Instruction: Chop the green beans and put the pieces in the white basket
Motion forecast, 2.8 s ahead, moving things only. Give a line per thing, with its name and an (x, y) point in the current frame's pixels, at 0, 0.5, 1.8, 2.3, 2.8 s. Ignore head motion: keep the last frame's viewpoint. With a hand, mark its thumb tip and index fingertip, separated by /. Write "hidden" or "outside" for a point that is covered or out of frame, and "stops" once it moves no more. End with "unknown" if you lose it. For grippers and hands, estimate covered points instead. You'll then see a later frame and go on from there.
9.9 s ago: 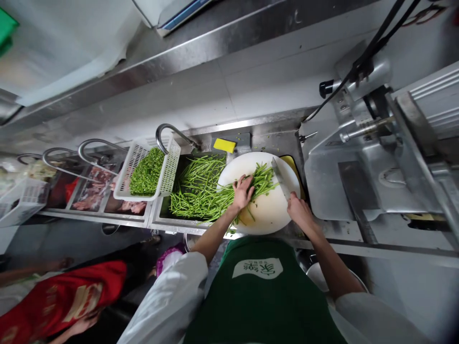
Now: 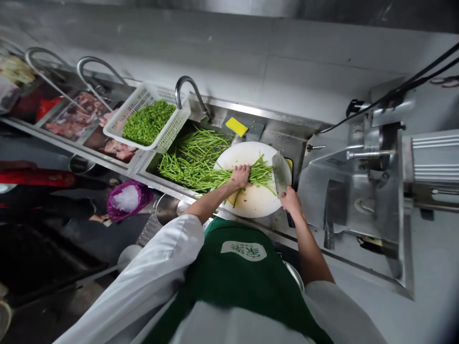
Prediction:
left hand: (252, 186)/(250, 168) (254, 186)/(249, 166) (262, 157)/(266, 152) (255, 177)/(251, 157) (255, 185)/(252, 165)

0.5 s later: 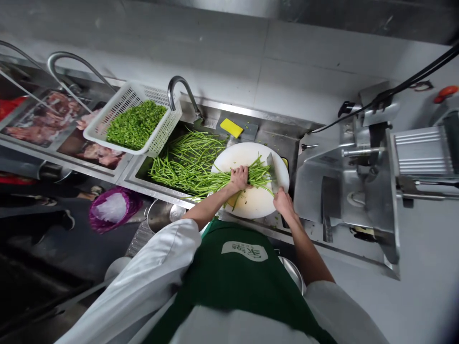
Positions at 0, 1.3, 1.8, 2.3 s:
left hand: (253, 188)/(248, 168) (263, 159)/(265, 154) (255, 179)/(249, 159) (256, 187)/(250, 166)

